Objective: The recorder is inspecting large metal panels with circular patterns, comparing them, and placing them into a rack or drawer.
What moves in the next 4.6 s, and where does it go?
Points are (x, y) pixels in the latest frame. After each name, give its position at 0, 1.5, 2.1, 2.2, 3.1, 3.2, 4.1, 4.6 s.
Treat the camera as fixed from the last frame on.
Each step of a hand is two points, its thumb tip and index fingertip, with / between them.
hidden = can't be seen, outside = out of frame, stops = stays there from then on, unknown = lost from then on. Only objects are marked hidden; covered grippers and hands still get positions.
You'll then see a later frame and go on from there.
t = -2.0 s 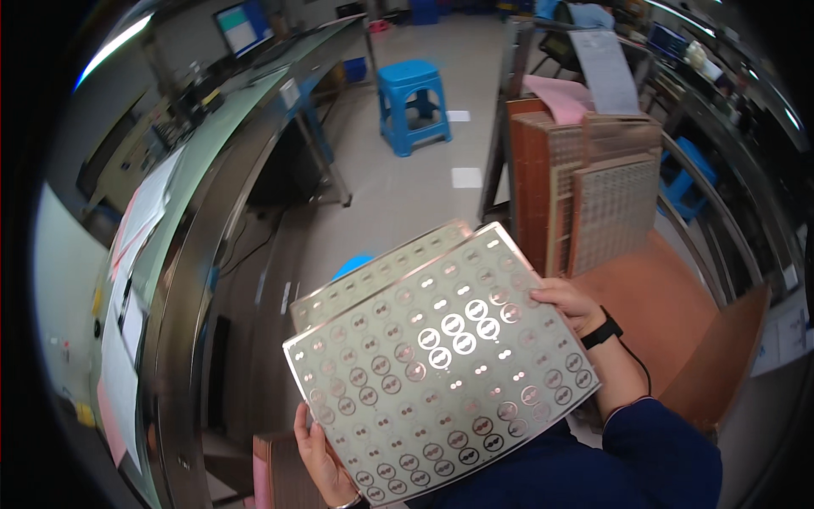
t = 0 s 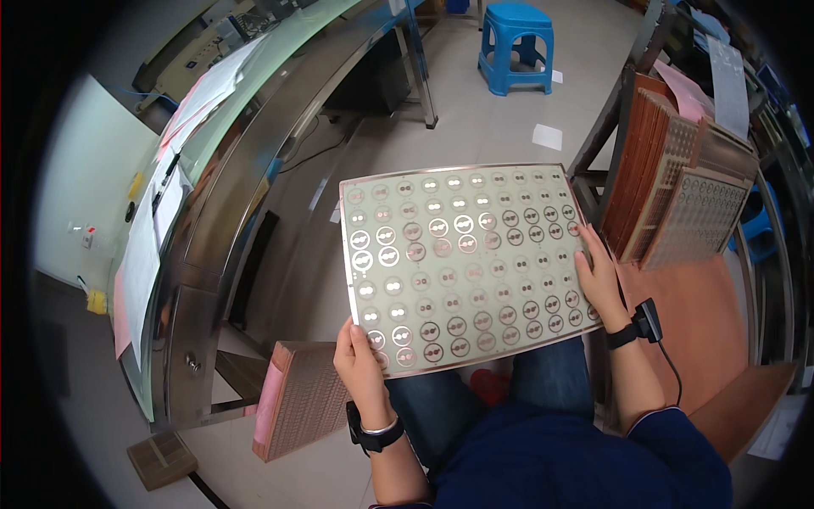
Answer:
circle-patterned metal panel: (468, 265) (506, 289) (495, 282) (489, 282) (492, 378) (513, 339) (703, 142) (724, 301)
left hand: (358, 325)/(363, 315) (333, 347)/(333, 329) (328, 358)/(328, 344) (330, 357)/(329, 343) (331, 355)/(323, 349) (349, 339)/(337, 336) (370, 318)/(370, 301) (371, 324)/(373, 312)
right hand: (581, 253)/(582, 226) (633, 243)/(622, 232) (629, 256)/(623, 241) (632, 255)/(628, 242) (665, 241)/(658, 227) (660, 220)/(651, 212) (732, 267)/(726, 248) (676, 301)/(670, 298)

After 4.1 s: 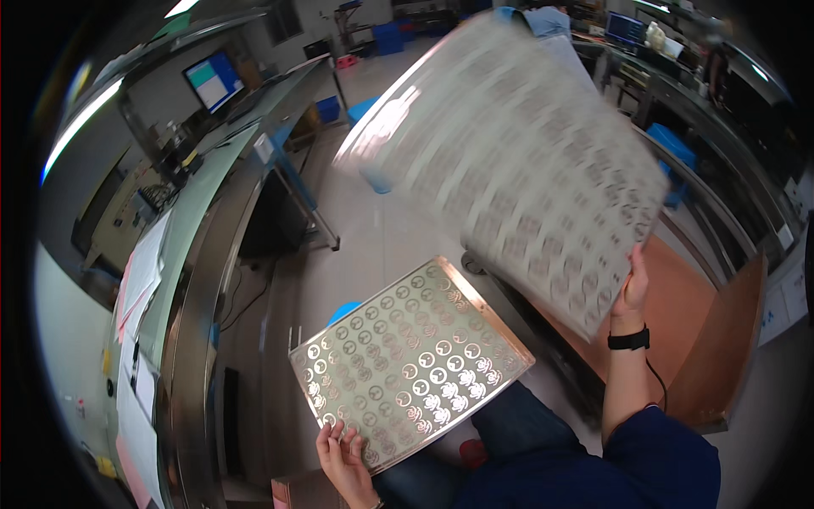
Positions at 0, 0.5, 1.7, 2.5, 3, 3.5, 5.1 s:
circle-patterned metal panel: (528, 172) (643, 274) (582, 223) stops
circle-patterned metal panel: (404, 363) (404, 363) (393, 370) (373, 373) (395, 385) (402, 378) (666, 230)
left hand: (329, 438)/(325, 425) (334, 442)/(333, 432) (329, 437)/(321, 429) (296, 465)/(296, 456) (317, 463)/(321, 443) (319, 461)/(319, 445) (321, 451)/(315, 436)
right hand: (629, 244)/(615, 232) (606, 296)/(602, 296) (471, 326)/(466, 302) (528, 264)/(520, 255) (526, 271)/(505, 262) (518, 285)/(505, 272) (652, 265)/(656, 256)

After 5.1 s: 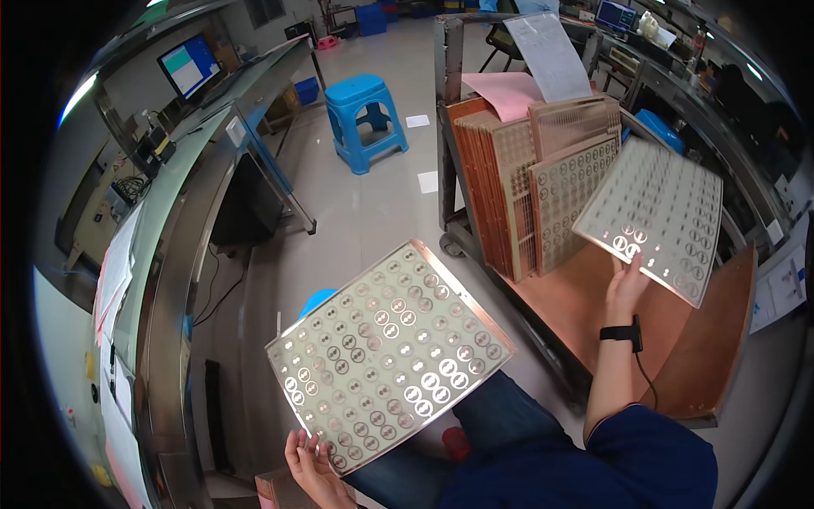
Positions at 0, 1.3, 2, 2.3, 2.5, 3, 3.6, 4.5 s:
circle-patterned metal panel: (655, 216) (575, 204) stops
circle-patterned metal panel: (385, 354) (372, 366) (357, 367) (358, 372) (372, 406) (358, 407) (308, 367) (316, 395)
left hand: (299, 448)/(292, 433) (319, 442)/(310, 431) (293, 452)/(291, 438) (291, 452)/(293, 444) (283, 460)/(283, 457) (272, 460)/(270, 433) (312, 441)/(298, 420) (290, 455)/(296, 444)
right hand: (639, 252)/(643, 243) (471, 302)/(469, 275) (476, 292)/(474, 263) (493, 274)/(481, 260) (507, 260)/(497, 242) (486, 279)/(462, 284) (482, 280)/(454, 273) (463, 281)/(442, 271)

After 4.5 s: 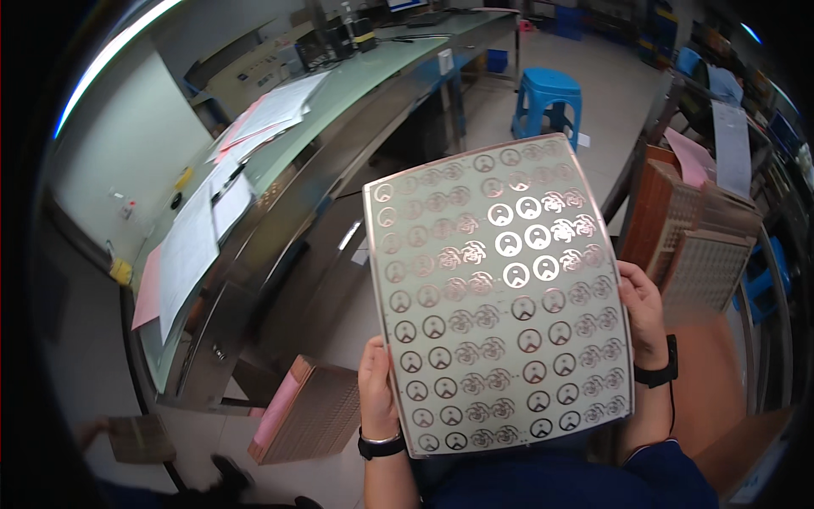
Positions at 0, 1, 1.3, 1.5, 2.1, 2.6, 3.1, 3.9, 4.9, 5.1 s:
circle-patterned metal panel: (499, 299) (552, 312) (538, 289) (477, 276) (510, 242) (749, 341) (704, 275) stops
circle-patterned metal panel: (503, 317) (503, 317) (503, 317) (503, 317) (503, 317) (503, 317) (503, 317) (493, 309) (530, 311) (537, 321)
left hand: (381, 351)/(392, 344) (389, 335)/(398, 315) (390, 336)/(388, 324) (365, 345)/(362, 341) (371, 336)/(359, 308) (374, 349)/(372, 334) (368, 349)/(367, 337) (370, 339)/(378, 329) (378, 348)/(380, 333) (387, 345)/(385, 329)
right hand: (623, 282)/(607, 267) (603, 282)/(605, 263) (592, 326)/(598, 286) (566, 393)/(542, 357) (573, 346)/(567, 319) (717, 358)/(719, 351) (651, 299)/(658, 288) (610, 299)/(606, 287) (650, 293)/(643, 281) (644, 296)/(624, 290)

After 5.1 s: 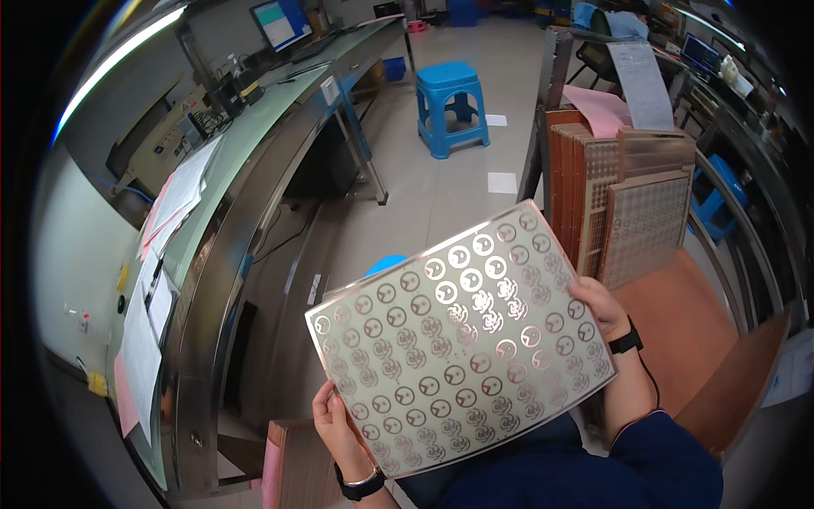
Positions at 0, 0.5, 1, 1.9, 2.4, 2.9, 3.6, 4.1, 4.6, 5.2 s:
circle-patterned metal panel: (458, 341) (658, 178) (665, 290) (643, 225) (643, 225) (643, 225) (643, 225) (643, 225) hidden hidden
circle-patterned metal panel: hidden (441, 332) (441, 332) (415, 330) (417, 307) (443, 347) (492, 276) (705, 274) (644, 227) (643, 228)
circle-patterned metal panel: hidden hidden hidden hidden (437, 402) (437, 402) (437, 402) (437, 402) (437, 402) (444, 323)
left hand: (333, 396)/(328, 382) (328, 397)/(325, 383) (323, 403)/(321, 391) (325, 390)/(328, 383) (321, 397)/(321, 390) (321, 401)/(318, 384) (319, 407)/(310, 391) (325, 404)/(322, 390) (325, 407)/(321, 395) (331, 396)/(330, 388)
right hand: (577, 273)/(554, 273) (686, 277)/(683, 258) (630, 300)/(635, 296) (519, 306)/(514, 281) (581, 262)/(572, 248) (569, 272)/(564, 264) (612, 271)/(592, 263) (671, 292)/(677, 285) (588, 269)/(611, 256) (560, 283)/(560, 269)

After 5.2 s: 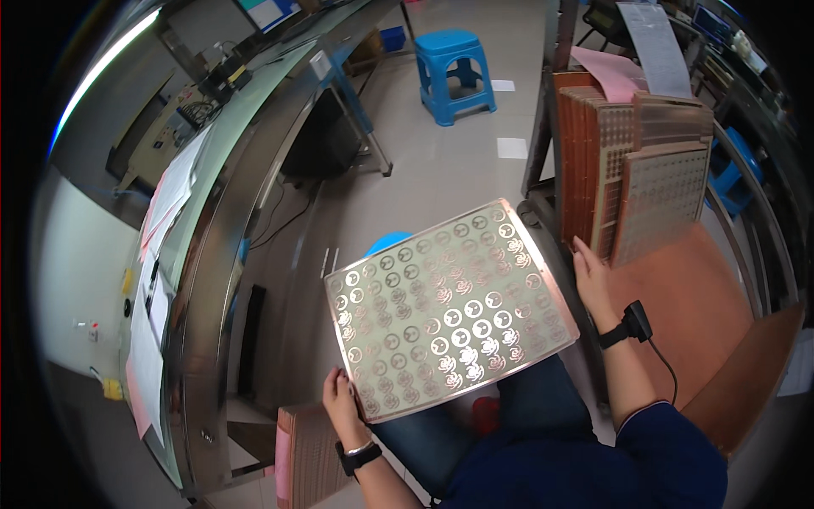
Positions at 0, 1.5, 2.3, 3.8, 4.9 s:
circle-patterned metal panel: (448, 309) (446, 344) (310, 349) (359, 305) (652, 207)
left hand: (340, 376)/(339, 368) (328, 390)/(321, 372) (344, 379)/(341, 354) (330, 369)/(322, 359) (261, 437)/(251, 431)
right hand: (578, 256)/(578, 241) (594, 242)/(575, 232) (583, 241)/(558, 230) (508, 361)/(478, 338) (649, 256)/(660, 249)

